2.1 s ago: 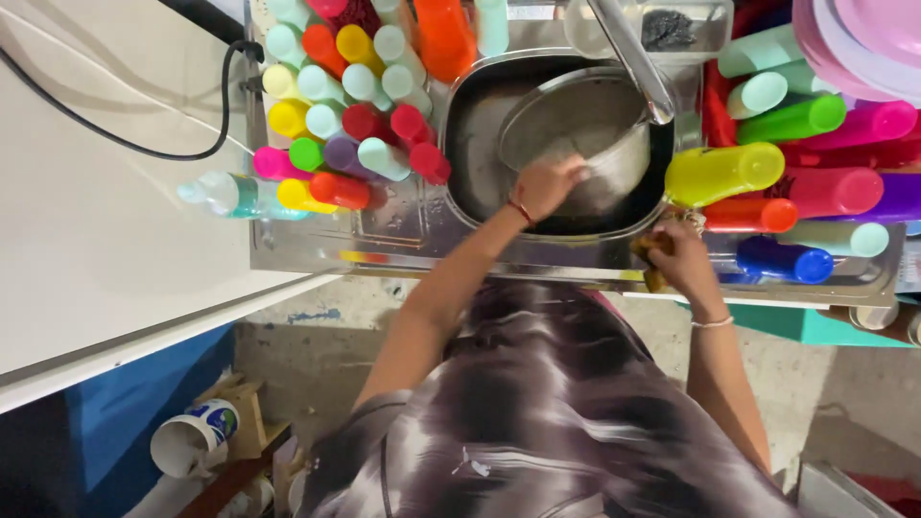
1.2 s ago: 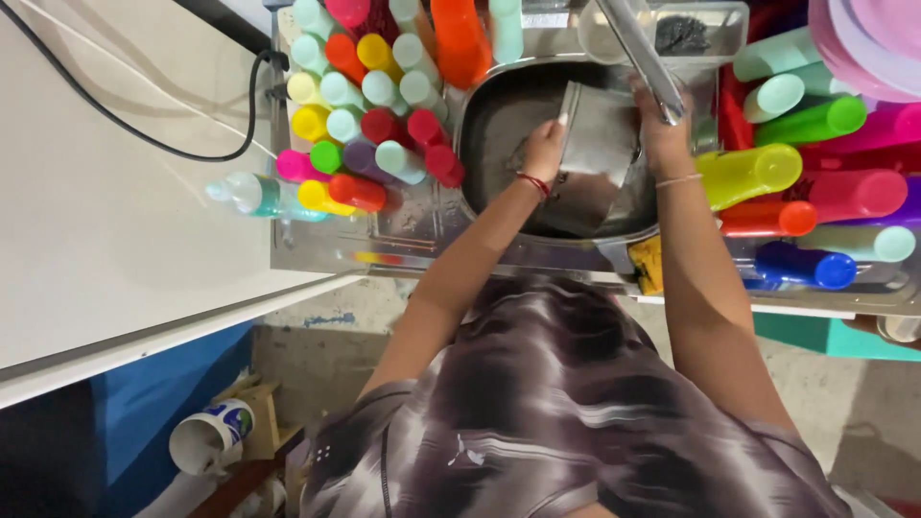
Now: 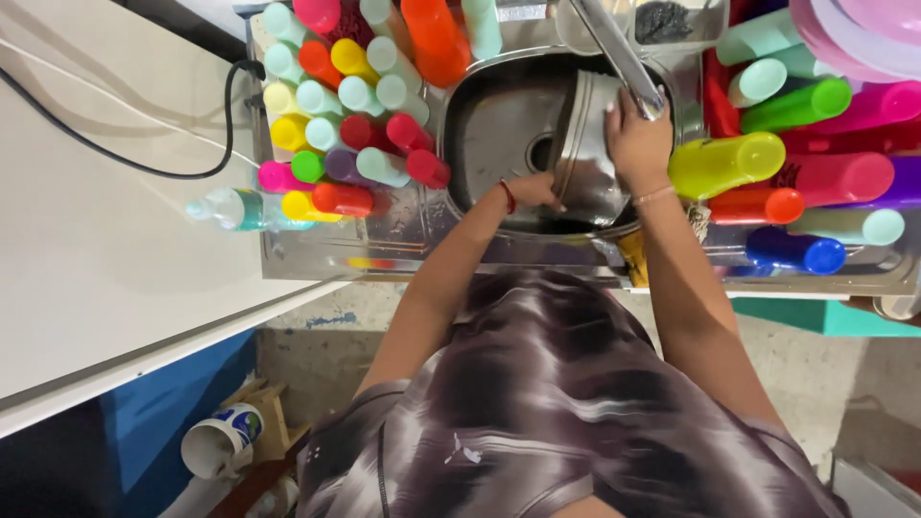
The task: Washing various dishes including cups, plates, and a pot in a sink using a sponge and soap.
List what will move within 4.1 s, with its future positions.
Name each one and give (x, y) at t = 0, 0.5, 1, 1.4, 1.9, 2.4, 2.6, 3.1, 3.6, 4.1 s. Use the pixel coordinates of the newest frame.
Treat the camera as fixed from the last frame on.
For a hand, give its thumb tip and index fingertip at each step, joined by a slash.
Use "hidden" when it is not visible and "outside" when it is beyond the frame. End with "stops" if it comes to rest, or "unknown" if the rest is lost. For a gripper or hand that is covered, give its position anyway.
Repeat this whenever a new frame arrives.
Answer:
large metal pot: (597, 148) (586, 157) (562, 153) (537, 135) (534, 135) (537, 163) (531, 179) (490, 127) (461, 139) (492, 312)
left hand: (581, 209)/(579, 194) (566, 165)/(560, 139) (563, 143)/(558, 136) (518, 136)/(499, 144) (468, 162)/(466, 147) (483, 220)/(477, 201) (484, 206)/(473, 182) (408, 173)/(434, 161) (409, 176)/(404, 167) (454, 380)/(433, 373)
right hand: (607, 114)/(619, 89) (610, 94)/(617, 80) (569, 120)/(565, 96) unknown

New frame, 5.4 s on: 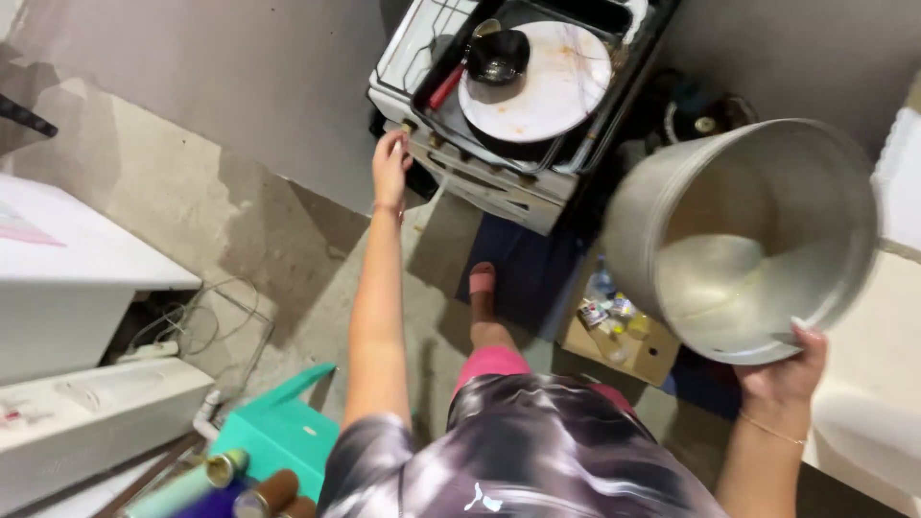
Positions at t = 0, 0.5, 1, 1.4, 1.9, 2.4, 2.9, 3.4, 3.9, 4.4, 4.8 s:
large metal pot: (748, 240) outside (428, 12) (410, 35) stops
stack of black baking trays with dirty dishes: (532, 79) (535, 146) (546, 42) (559, 87) (561, 128) (677, 212) outside outside outside outside outside
left hand: (402, 151)/(407, 136) (476, 110)/(468, 93) (465, 107)/(448, 92) (482, 135)/(469, 110) (472, 148)/(462, 116) (550, 194)/(548, 140) outside outside outside outside outside
right hand: (793, 330)/(784, 294) outside (436, 31)/(476, 52) (649, 112)/(657, 112) (627, 198)/(642, 189) (720, 305)/(753, 293) outside outside outside outside outside

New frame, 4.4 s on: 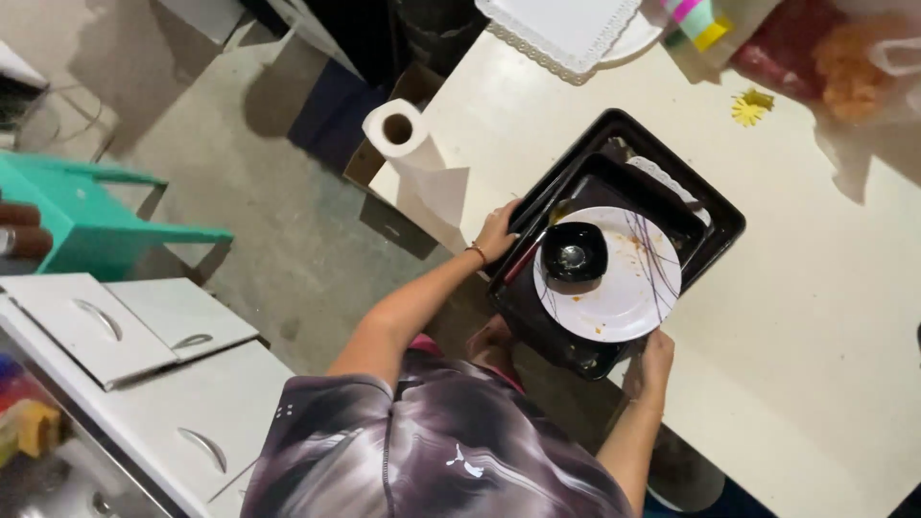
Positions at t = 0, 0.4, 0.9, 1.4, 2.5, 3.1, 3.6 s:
stack of black baking trays with dirty dishes: (616, 248) (609, 248) (357, 161) hidden hidden hidden hidden
left hand: (519, 236)/(524, 194) (493, 258)/(504, 238) (74, 299)/(86, 265) (138, 194)/(138, 186) outside outside outside
right hand: (651, 325)/(646, 327) (707, 281)/(706, 271) (371, 190)/(349, 206) (199, 86)/(201, 75) outside outside outside

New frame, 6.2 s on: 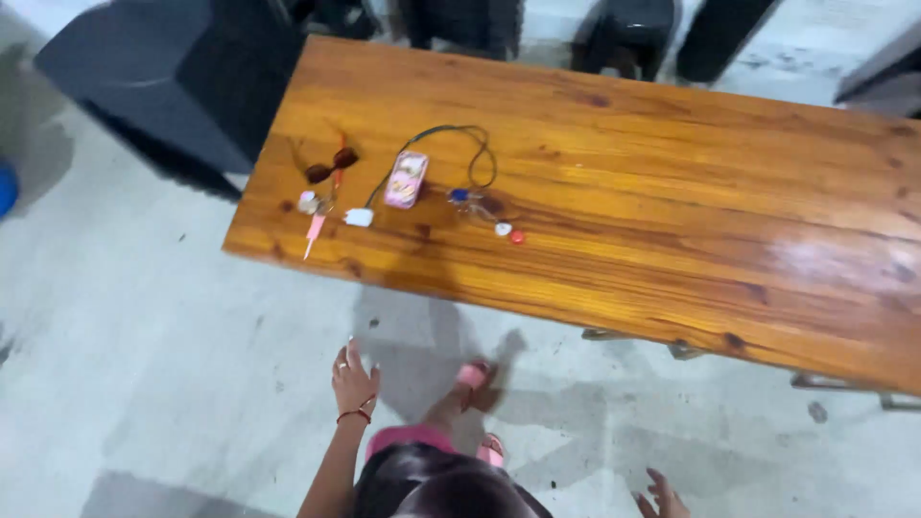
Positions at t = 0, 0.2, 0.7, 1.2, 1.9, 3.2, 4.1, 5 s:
left hand: (376, 365)/(352, 336) (329, 513)/(309, 512) outside (60, 426)/(46, 427) outside outside outside outside
right hand: (633, 490)/(649, 463) (598, 411)/(599, 384) (254, 367)/(250, 347) (237, 294)/(247, 283) outside outside outside outside

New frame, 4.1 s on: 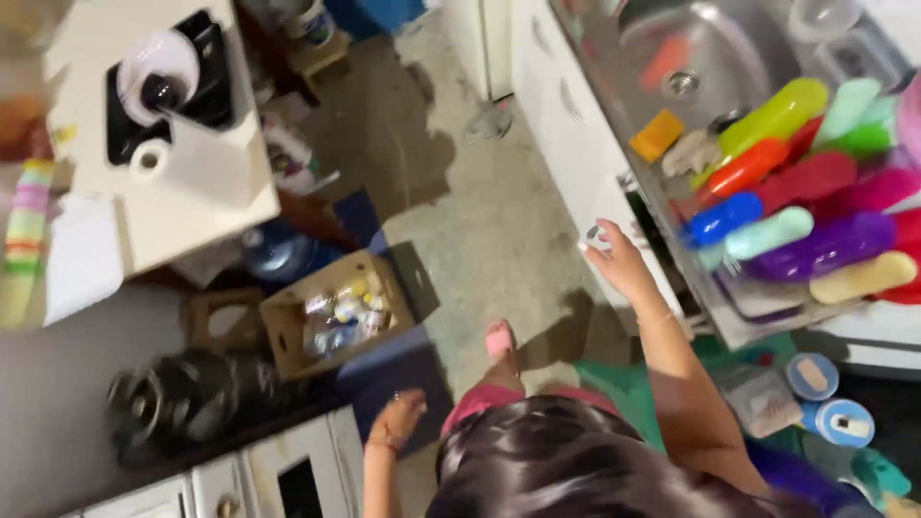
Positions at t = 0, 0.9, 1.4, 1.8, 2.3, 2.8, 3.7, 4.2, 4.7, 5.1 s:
yellow and green sponge: (656, 135) (697, 102) (763, 33) (758, 61) (761, 75) (686, 70) (705, 31) (667, 123) outside (638, 68)
left hand: (426, 403)/(426, 391) outside outside outside outside outside (581, 16)/(595, 18) (583, 10)/(595, 15) (528, 26)/(535, 27) (528, 29)/(539, 24)
right hand: (583, 249)/(597, 221) (679, 134)/(718, 143) (767, 70)/(757, 75) (742, 76)/(731, 111) (766, 88)/(750, 113) (656, 113)/(691, 112) (690, 90)/(714, 74) (654, 188)/(653, 167) (652, 29)/(657, 27) (640, 130)/(634, 113)

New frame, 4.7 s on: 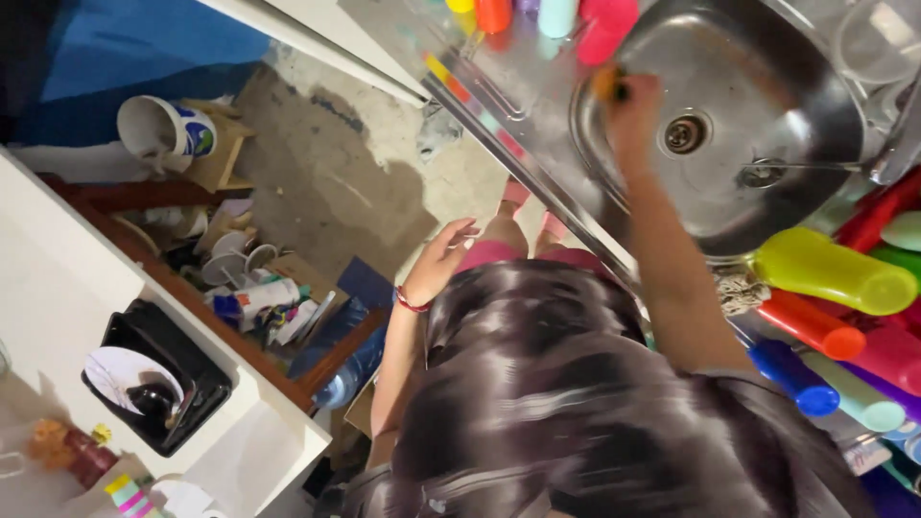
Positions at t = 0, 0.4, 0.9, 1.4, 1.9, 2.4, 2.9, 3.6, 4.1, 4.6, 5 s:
yellow and green sponge: (610, 85) (629, 229) (498, 53) (437, 65) (558, 158) (434, 75) outside (452, 14) (437, 39) (637, 143) (527, 93)
clear dish soap bottle: outside outside outside outside outside outside (203, 49) outside outside outside outside
left hand: (468, 242)/(474, 221) (464, 216)/(471, 193) (443, 137)/(459, 116) (397, 76)/(416, 65) outside (307, 46)/outside (257, 98)/(151, 16) outside outside outside outside
right hand: (610, 84)/(618, 83) (643, 243)/(629, 229) (495, 45)/(500, 58) (410, 94)/(426, 52) (559, 162)/(558, 158) (435, 100)/(428, 73) outside (445, 35)/(446, 10) (432, 67)/(426, 41) (619, 153)/(632, 132) (494, 123)/(502, 97)

